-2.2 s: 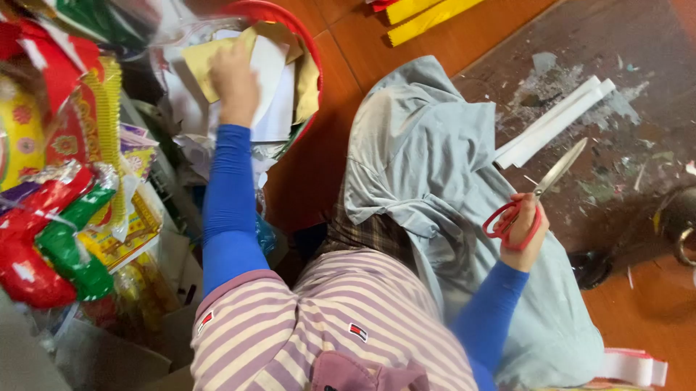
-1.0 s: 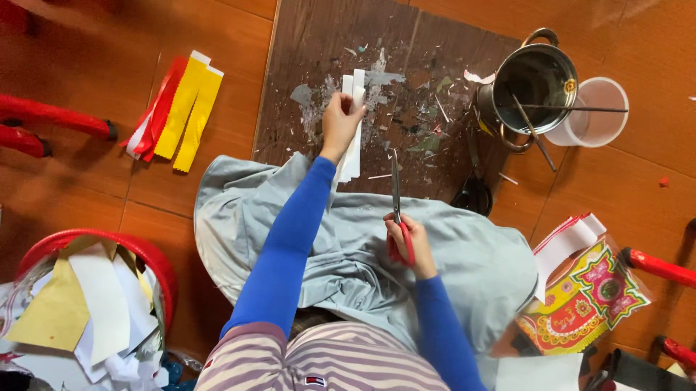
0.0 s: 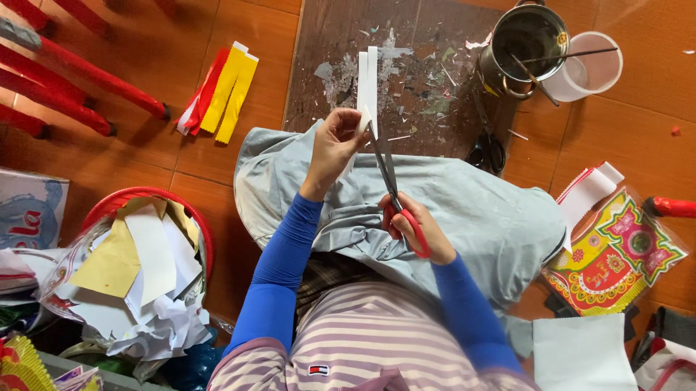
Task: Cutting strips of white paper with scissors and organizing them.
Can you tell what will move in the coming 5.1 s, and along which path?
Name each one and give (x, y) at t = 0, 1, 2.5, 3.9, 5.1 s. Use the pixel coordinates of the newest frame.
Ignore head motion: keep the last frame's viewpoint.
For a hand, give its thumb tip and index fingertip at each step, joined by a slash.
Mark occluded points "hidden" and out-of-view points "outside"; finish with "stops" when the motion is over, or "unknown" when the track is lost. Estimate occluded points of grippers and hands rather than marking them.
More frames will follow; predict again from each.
red-handled scissors: (395, 200) (400, 215) (404, 190) (375, 216) (379, 210)
white paper strip: (360, 126) (386, 155) (328, 110) (324, 127) (358, 171)
left hand: (370, 133)/(363, 118) (372, 159)/(395, 125) (336, 123)/(349, 125) (312, 111)/(329, 112) (346, 138)/(344, 139)
right hand: (396, 217)/(381, 208) (415, 232)/(384, 229) (400, 200)/(391, 187) (363, 230)/(370, 222) (370, 216)/(372, 211)

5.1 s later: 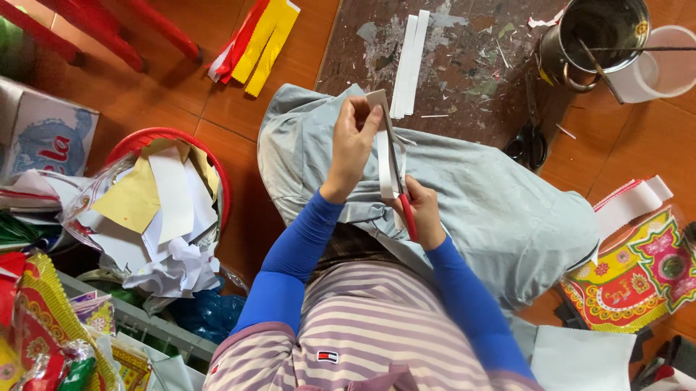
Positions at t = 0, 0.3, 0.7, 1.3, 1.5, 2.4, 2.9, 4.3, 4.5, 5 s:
red-handled scissors: (400, 189) (407, 181) (413, 177) (410, 174) (411, 195) (398, 182) (396, 177) (399, 179) (402, 182) (407, 174)
white paper strip: (385, 147) (395, 154) (406, 150) (374, 82) (360, 70) (372, 80) (370, 82) (386, 119) (390, 124) (405, 151)
left hand: (377, 107)/(374, 107) (396, 125)/(394, 130) (412, 154)/(415, 153) (378, 83)/(390, 92) (351, 47)/(364, 55) (363, 63)/(377, 68) (362, 68)/(374, 75) (358, 75)/(383, 90) (356, 76)/(388, 88) (393, 112)/(395, 112)
right hand: (390, 194)/(393, 189) (396, 188)/(394, 177) (402, 182)/(402, 173) (407, 189)/(421, 145) (405, 220)/(403, 184) (387, 203)/(390, 182) (380, 193)/(390, 175) (383, 187)/(398, 182) (385, 186)/(399, 186) (391, 182)/(398, 172)

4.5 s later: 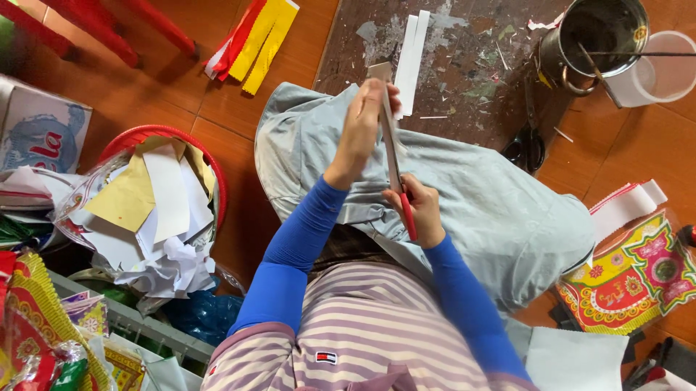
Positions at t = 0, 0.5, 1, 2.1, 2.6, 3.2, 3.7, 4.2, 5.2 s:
red-handled scissors: (400, 187) (406, 179) (413, 180) outside (441, 91) (425, 97) (375, 141) (382, 187) (432, 154)
white paper strip: (388, 128) (402, 155) (412, 160) (355, 24) (268, 44) stops
white paper strip: (405, 62) (405, 62) (405, 62) (405, 62) (405, 62) (380, 65) (347, 76) (368, 134) (369, 89)
left hand: (358, 81)/(390, 93) (393, 117)/(395, 117) (399, 123)/(400, 122) (315, 51)/(319, 32) (333, 22)/(327, 12) (386, 16)/(380, 16) (332, 55)/(334, 53) (363, 137)/(360, 154) (366, 120)/(376, 131)
right hand: (384, 191)/(397, 191) (390, 187)/(397, 176) (396, 186)/(408, 185) (410, 10)/outside (421, 99)/(430, 93) (409, 105)/(413, 100) (376, 156)/(365, 156) (402, 203)/(364, 195) (422, 167)/(419, 151)

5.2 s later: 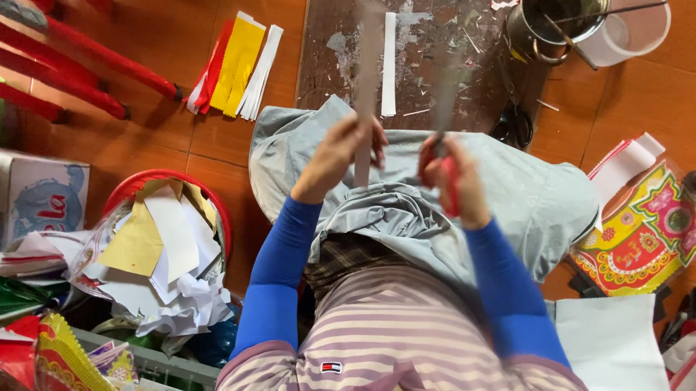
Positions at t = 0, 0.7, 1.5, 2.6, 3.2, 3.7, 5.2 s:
red-handled scissors: (439, 146) (384, 184) (386, 185) (392, 173) (410, 147) (385, 187) (393, 193)
white paper strip: (367, 98) (333, 87) (350, 112) (378, 155) (387, 113) (344, 99) (358, 124)
left hand: (371, 126)/(382, 135) (334, 86)/(353, 88) (335, 88)/(357, 95) (371, 120)/(371, 124) (377, 142)/(383, 144) (331, 77)/(346, 84) (341, 86)/(354, 96)
right hand: (432, 160)/(427, 145) (372, 202)/(378, 187) (372, 193)/(380, 185) (378, 179)/(383, 177) (402, 151)/(399, 154) (377, 202)/(375, 190) (376, 197)/(387, 191)

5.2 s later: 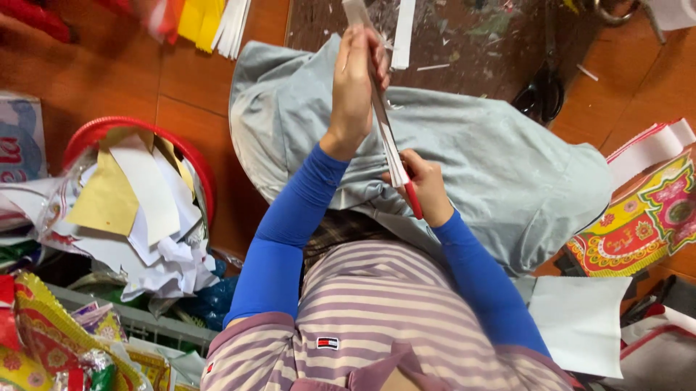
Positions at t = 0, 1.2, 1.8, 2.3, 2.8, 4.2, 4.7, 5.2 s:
red-handled scissors: (403, 172) (405, 154) (459, 64) (384, 201) (360, 220) (463, 170) (480, 143) (455, 159)
white paper strip: (377, 98) (391, 142) (423, 93) outside outside stops
white paper strip: (403, 30) (403, 30) (403, 30) (403, 30) (403, 30) (403, 30) (427, 7) (446, 63)
left hand: (358, 33)/(373, 46) (388, 84)/(391, 81) (423, 88)/(419, 88) (288, 18)/outside (318, 204)/(326, 186) (410, 13)/outside outside (430, 33)/(447, 45)
right hand: (384, 175)/(397, 168) (387, 157)/(399, 156) (430, 83)/(444, 67) (380, 199)/(371, 183) (373, 228)/(361, 213) (448, 182)/(451, 162) (467, 152)/(469, 141) (453, 177)/(441, 160)

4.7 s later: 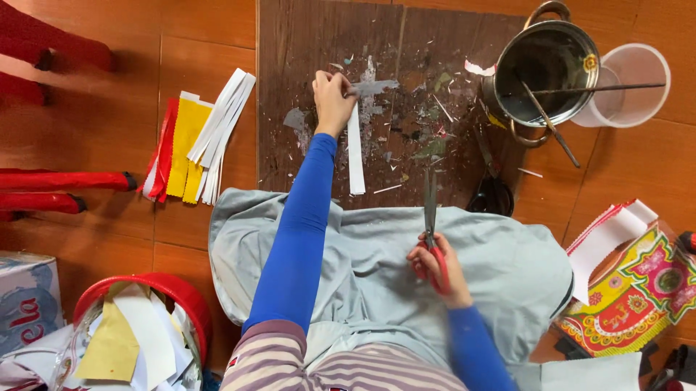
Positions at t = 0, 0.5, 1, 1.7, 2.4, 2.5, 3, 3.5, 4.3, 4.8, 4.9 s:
red-handled scissors: (431, 239) (398, 268) (390, 372) outside (515, 347) (466, 331) (356, 341) (357, 342) (358, 336) (366, 333) (367, 329)
white paper strip: (355, 141) (348, 198) (332, 291) (372, 292) (407, 293) (370, 246) (294, 261) (296, 256) (329, 301) (341, 288) (349, 292)
left hand: (353, 95)/(346, 89) (341, 180)/(361, 182) (318, 299)/(345, 292) (367, 356)/(373, 345) (364, 344)/(373, 341) (353, 324)/(363, 323) (283, 282)/(303, 276) (282, 285)/(306, 282) (282, 281)/(307, 280) (315, 285)/(316, 282) (329, 287)/(330, 285)
right hand: (420, 249)/(421, 238) (397, 287)/(389, 268) outside/(372, 358) outside (461, 353)/(474, 326) (445, 348)/(442, 325) (350, 365)/(345, 338) (345, 357)/(348, 340) (350, 351)/(353, 338) (354, 344)/(358, 335) (355, 341)/(356, 331)

